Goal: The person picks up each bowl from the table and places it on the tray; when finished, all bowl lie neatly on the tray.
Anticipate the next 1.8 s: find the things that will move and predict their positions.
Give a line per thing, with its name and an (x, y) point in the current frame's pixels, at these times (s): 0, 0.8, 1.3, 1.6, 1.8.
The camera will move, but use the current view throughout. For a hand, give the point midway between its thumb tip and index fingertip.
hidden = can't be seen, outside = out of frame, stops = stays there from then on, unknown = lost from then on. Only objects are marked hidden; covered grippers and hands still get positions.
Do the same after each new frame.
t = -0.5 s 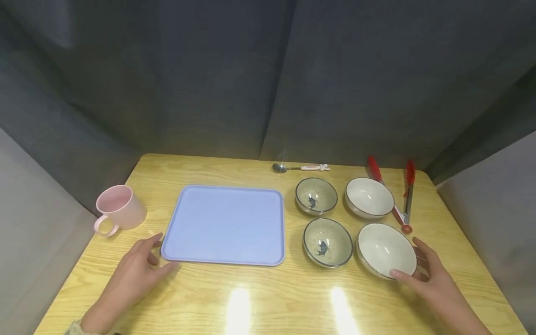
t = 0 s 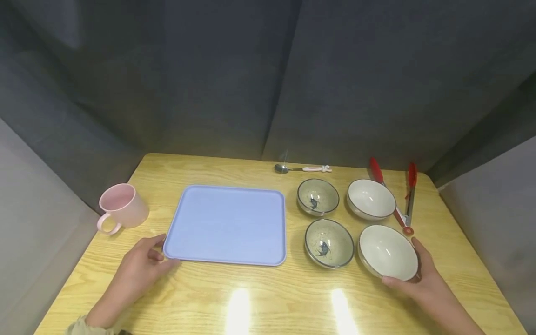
white bowl with dark rim: (388, 253) (388, 253) (392, 252) (393, 244) (389, 235)
right hand: (406, 252) (400, 253) (404, 251) (406, 243) (401, 235)

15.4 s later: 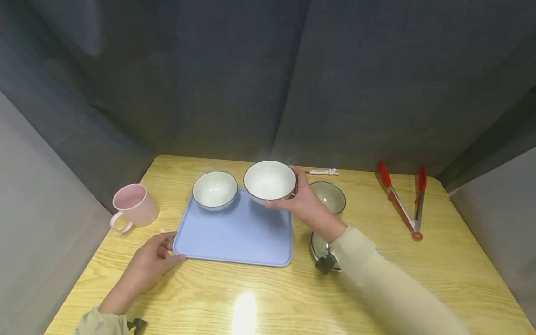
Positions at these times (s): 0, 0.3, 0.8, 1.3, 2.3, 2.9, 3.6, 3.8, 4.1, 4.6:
white bowl with dark rim: (270, 182) (266, 187) (263, 191) (259, 198) stops
right hand: (286, 184) (283, 187) (279, 191) (275, 197) (276, 197) unknown

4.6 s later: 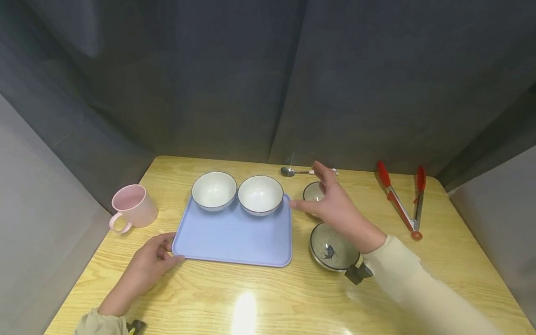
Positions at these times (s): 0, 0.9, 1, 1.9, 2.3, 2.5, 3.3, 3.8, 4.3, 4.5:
right hand: (310, 181) (338, 204) (341, 208) (344, 232) (344, 238) (343, 240) (345, 242) stops

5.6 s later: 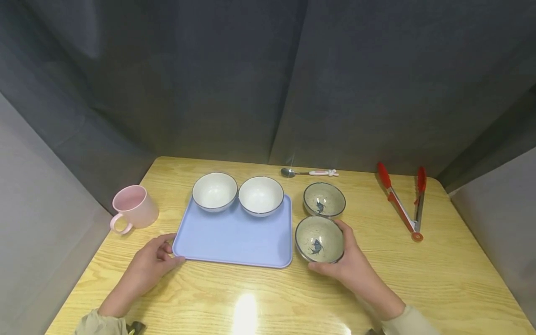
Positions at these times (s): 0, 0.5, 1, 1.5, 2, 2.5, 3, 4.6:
gray-green bowl with blue fish pattern: (319, 240) (302, 237) (274, 234) (247, 233) (217, 234) (209, 233) (207, 234) (204, 232)
right hand: (328, 239) (311, 235) (283, 233) (259, 230) (232, 231) (224, 229) (222, 231) (219, 230)

